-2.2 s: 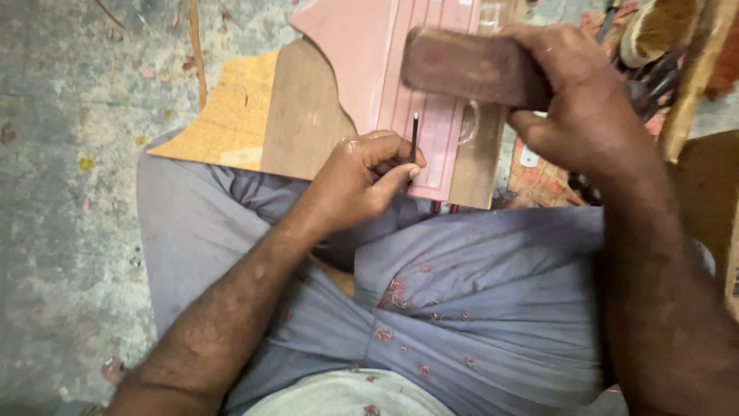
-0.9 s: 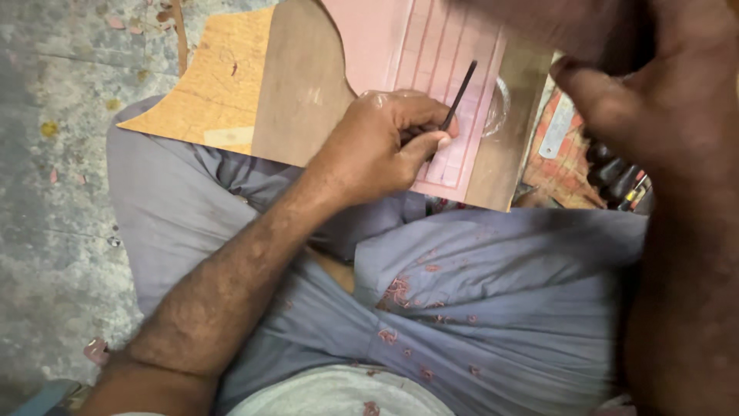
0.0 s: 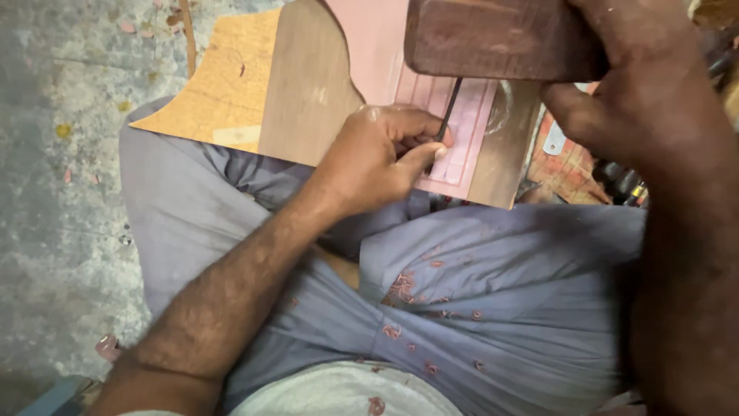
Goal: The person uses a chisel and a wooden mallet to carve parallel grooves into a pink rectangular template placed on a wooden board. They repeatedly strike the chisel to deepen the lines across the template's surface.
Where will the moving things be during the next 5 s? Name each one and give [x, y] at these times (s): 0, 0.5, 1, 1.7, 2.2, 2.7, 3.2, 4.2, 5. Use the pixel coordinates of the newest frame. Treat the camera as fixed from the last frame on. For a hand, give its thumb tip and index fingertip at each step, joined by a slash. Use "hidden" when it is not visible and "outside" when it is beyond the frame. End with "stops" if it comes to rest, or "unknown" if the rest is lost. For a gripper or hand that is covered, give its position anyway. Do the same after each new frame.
thin metal chisel: [446, 121] [442, 122] [442, 117] [443, 129] [339, 54] outside [184, 4] hidden hidden
dark wooden mallet: [508, 37] [520, 26] [508, 36] [507, 50] [538, 19] [538, 9] [527, 15] [521, 20] outside
pink grooved template: [421, 83] [421, 83] [421, 83] [421, 83] [421, 83] [442, 47] [421, 43] [367, 89] [372, 113]
brown and yellow wooden board: [309, 90] [309, 90] [309, 90] [309, 90] [309, 90] [325, 101] [308, 124] [303, 199] [303, 199]
left hand: [442, 148]/[445, 140] [441, 149]/[442, 147] [440, 144]/[443, 140] [440, 158]/[438, 160] [368, 78]/[370, 85] outside/[235, 25] [187, 19]/[199, 58] [397, 207]/[389, 196] [458, 192]/[445, 173]
right hand: [558, 81]/[568, 4] [549, 87]/outside [562, 78]/outside [552, 96]/[548, 3] [539, 88]/outside [527, 81]/[585, 6] [501, 86]/[552, 43] [503, 89]/[546, 38] [607, 24]/outside

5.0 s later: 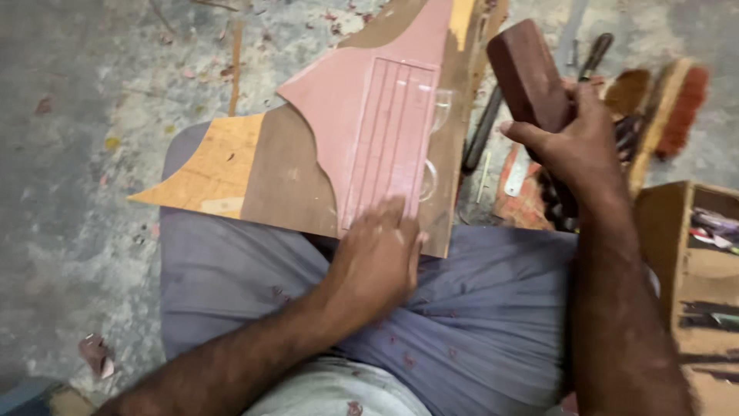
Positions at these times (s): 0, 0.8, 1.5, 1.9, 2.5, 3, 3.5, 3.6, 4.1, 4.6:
thin metal chisel: hidden hidden [384, 73] [386, 58] [420, 49] [419, 52] [422, 59] [422, 58] [424, 61] [421, 64]
dark wooden mallet: [532, 83] [516, 128] [510, 104] [503, 107] [515, 26] [531, 31] [548, 22] [548, 24] [542, 31] [525, 33]
left hand: [415, 249]/[405, 235] [448, 303]/[441, 297] [392, 48]/[394, 64] [393, 73]/[396, 64] [415, 65]/[427, 58] [416, 71]/[428, 57] [422, 80]/[432, 67] [420, 80]/[431, 67] [418, 82]/[429, 73] [414, 85]/[426, 80]
right hand: [505, 135]/[546, 100] [494, 166]/[536, 140] [500, 152]/[534, 110] [497, 156]/[531, 115] [496, 71]/outside [512, 71]/outside [520, 61]/[555, 5] [520, 64]/[557, 4] [512, 65]/outside [516, 61]/outside

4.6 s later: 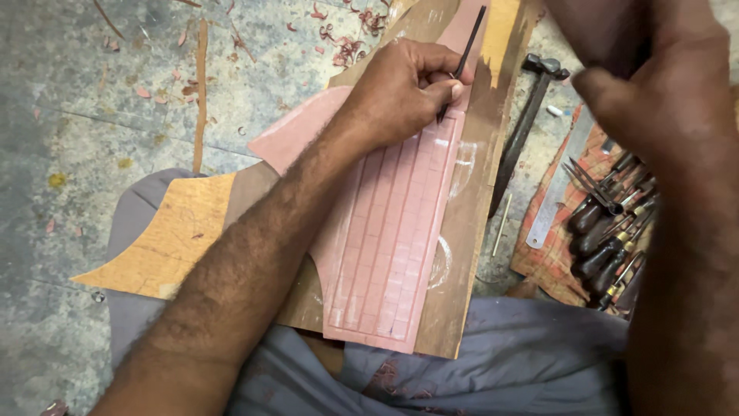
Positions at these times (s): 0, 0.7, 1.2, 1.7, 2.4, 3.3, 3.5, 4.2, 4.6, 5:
thin metal chisel: [462, 64] [460, 74] [461, 75] [465, 85] [425, 76] [451, 89] [453, 90] [452, 99] [450, 107] [450, 116]
dark wooden mallet: [600, 30] [614, 35] [618, 35] [619, 39] [558, 52] [605, 63] [606, 67] [606, 69] [607, 72] [598, 80]
left hand: [451, 89]/[466, 83] [453, 95]/[463, 91] [456, 101]/[464, 97] [457, 109]/[467, 110] [435, 101]/[442, 97] [447, 106]/[458, 103] [450, 109]/[457, 105] [448, 118]/[454, 118] [446, 128]/[448, 129] [449, 136]/[450, 138]
right hand: [583, 65]/outside [573, 76]/outside [576, 71]/outside [569, 75]/[625, 1] [567, 113]/[598, 29] [576, 94]/[586, 72] [577, 84]/[588, 78] [568, 89]/[595, 68] [568, 100]/[602, 51] [568, 111]/[612, 34]

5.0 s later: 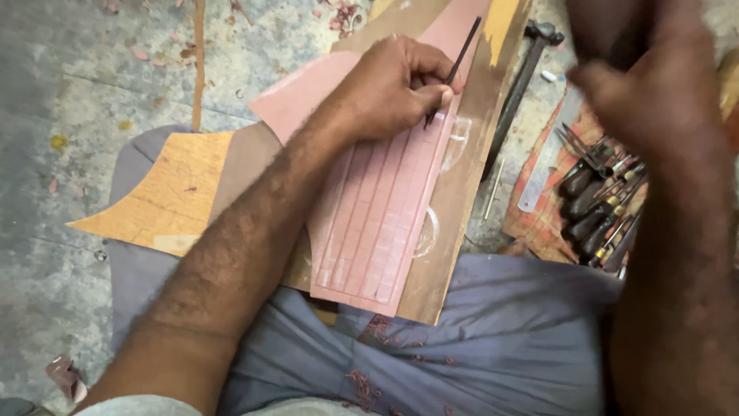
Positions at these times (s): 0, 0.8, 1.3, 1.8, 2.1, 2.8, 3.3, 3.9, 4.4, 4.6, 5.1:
thin metal chisel: [453, 72] outside outside outside outside [465, 12] [461, 22] [462, 26] [461, 34] [459, 38] [456, 42]
dark wooden mallet: [610, 30] [500, 19] outside outside outside outside outside outside outside outside outside
pink grooved template: [365, 171] [378, 136] [366, 101] [376, 123] stops
brown and yellow wooden board: [256, 166] [289, 207] [256, 152] [262, 127] stops
left hand: [451, 94]/[452, 96] [303, 5]/outside [439, 119]/[443, 109] [464, 21]/[468, 15] [465, 30]/[471, 19] [460, 38]/[466, 34] [457, 46]/[464, 42] [457, 55]/[464, 55] [456, 60]/[463, 59] [455, 60]/[462, 58] [456, 64]/[458, 65]
right hand: [575, 66]/outside [493, 86]/[527, 21] [485, 63]/outside [557, 28]/outside [619, 4]/outside [598, 6]/outside [588, 16]/outside [587, 19]/outside [584, 27]/outside [577, 40]/outside [571, 37]/outside

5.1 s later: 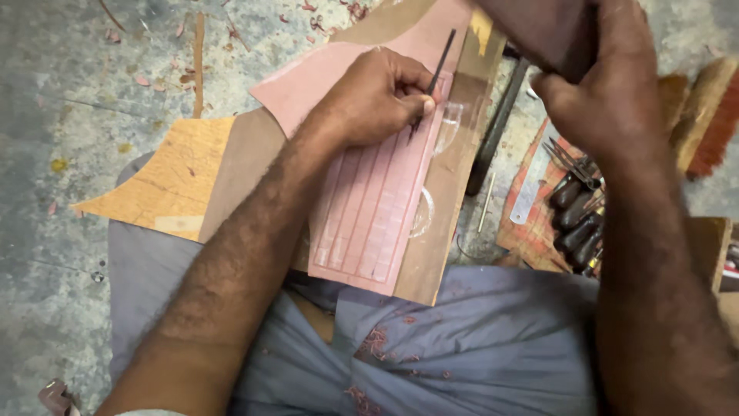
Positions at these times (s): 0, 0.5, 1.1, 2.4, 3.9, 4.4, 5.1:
thin metal chisel: [433, 82] [429, 84] [428, 86] [422, 95] [422, 111] [411, 157] [397, 120]
dark wooden mallet: [543, 30] [552, 36] [557, 49] [527, 62] [533, 77] [499, 81] [469, 87]
left hand: [434, 102]/[437, 103] [428, 102]/[431, 105] [426, 108]/[428, 108] [419, 117]/[419, 122] [420, 132]/[422, 133] [410, 171]/[413, 164] [406, 144]/[410, 147]
right hand: [537, 78]/outside [538, 76]/outside [524, 82]/outside [502, 101]/[544, 24] [508, 100]/[541, 31] [516, 127]/[537, 53] [463, 134]/[489, 83]

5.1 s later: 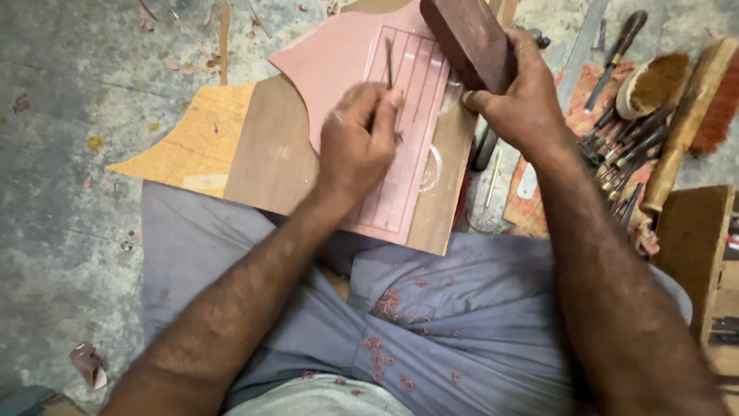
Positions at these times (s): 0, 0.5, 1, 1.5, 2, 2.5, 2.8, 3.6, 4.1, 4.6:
thin metal chisel: [390, 83] [399, 56] [420, 49] [419, 55] [418, 62] [418, 66] [417, 72] [402, 69] [420, 78] [419, 88]
dark wooden mallet: [471, 44] [459, 37] [544, 11] [550, 14] [530, 18] [529, 19] [551, 21] [521, 39] [546, 37] [505, 41]
left hand: [400, 109]/[405, 112] [410, 75]/[412, 75] [417, 73]/[425, 62] [419, 79]/[424, 67] [418, 84]/[423, 76] [417, 90]/[426, 81] [416, 93]/[424, 84] [407, 95]/[413, 85] [415, 99]/[427, 87] [417, 110]/[423, 98]
right hand: [465, 97]/[493, 38] [458, 91]/[487, 22] [513, 44]/outside [537, 43]/outside [524, 57]/outside [529, 55]/outside [527, 57]/outside [512, 91]/[541, 5] [525, 76]/[557, 6] [531, 74]/[547, 18]

